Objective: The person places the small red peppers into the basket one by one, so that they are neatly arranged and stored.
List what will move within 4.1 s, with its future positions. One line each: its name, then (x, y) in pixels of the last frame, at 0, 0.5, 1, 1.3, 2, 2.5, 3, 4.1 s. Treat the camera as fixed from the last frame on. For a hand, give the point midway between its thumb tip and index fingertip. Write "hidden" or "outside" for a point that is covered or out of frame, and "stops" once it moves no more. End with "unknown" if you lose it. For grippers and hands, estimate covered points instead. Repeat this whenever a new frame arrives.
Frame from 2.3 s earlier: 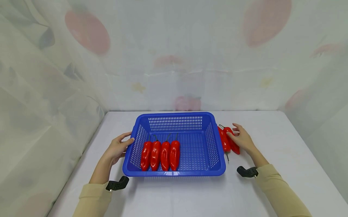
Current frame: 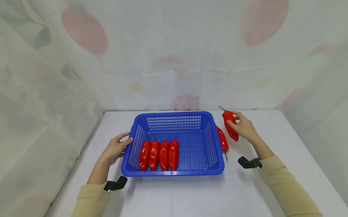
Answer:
small red pepper: (231, 125) (226, 121) (217, 118) (212, 120) (202, 126) (195, 129) (189, 135) (184, 147)
right hand: (227, 118) (223, 111) (214, 109) (208, 111) (197, 117) (190, 119) (184, 125) (178, 137)

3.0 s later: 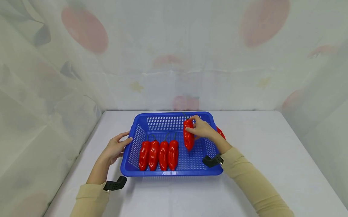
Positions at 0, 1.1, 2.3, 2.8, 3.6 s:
small red pepper: (189, 135) (183, 147) (183, 153) stops
right hand: (184, 125) (178, 137) (178, 143) (178, 145) (181, 138)

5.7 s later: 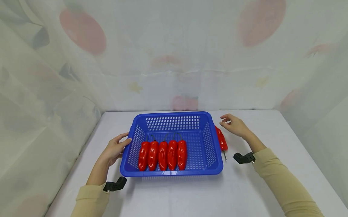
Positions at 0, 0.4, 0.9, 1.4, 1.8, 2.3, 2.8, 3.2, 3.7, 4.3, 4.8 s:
small red pepper: (221, 139) (221, 139) (222, 139) (225, 140) (227, 139) (227, 139) (227, 139) (226, 139) (228, 138) (230, 137) (230, 136)
right hand: (218, 121) (217, 128) (216, 132) (224, 132) (227, 132) (231, 129) (227, 132) (226, 136) (228, 137) (235, 139) (234, 139)

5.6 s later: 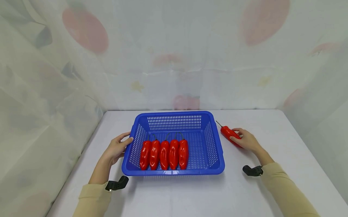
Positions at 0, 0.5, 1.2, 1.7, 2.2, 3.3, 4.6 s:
small red pepper: (232, 137) (232, 137) (233, 131) (231, 125) (229, 121) (210, 123) (195, 137)
right hand: (229, 134) (228, 134) (231, 129) (229, 123) (226, 118) (206, 116) (191, 130)

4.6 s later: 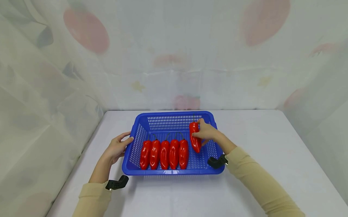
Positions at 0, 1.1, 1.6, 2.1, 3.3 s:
small red pepper: (195, 137) (193, 146) (194, 149) (194, 152) (194, 154)
right hand: (191, 130) (188, 138) (188, 142) (189, 146) (190, 143)

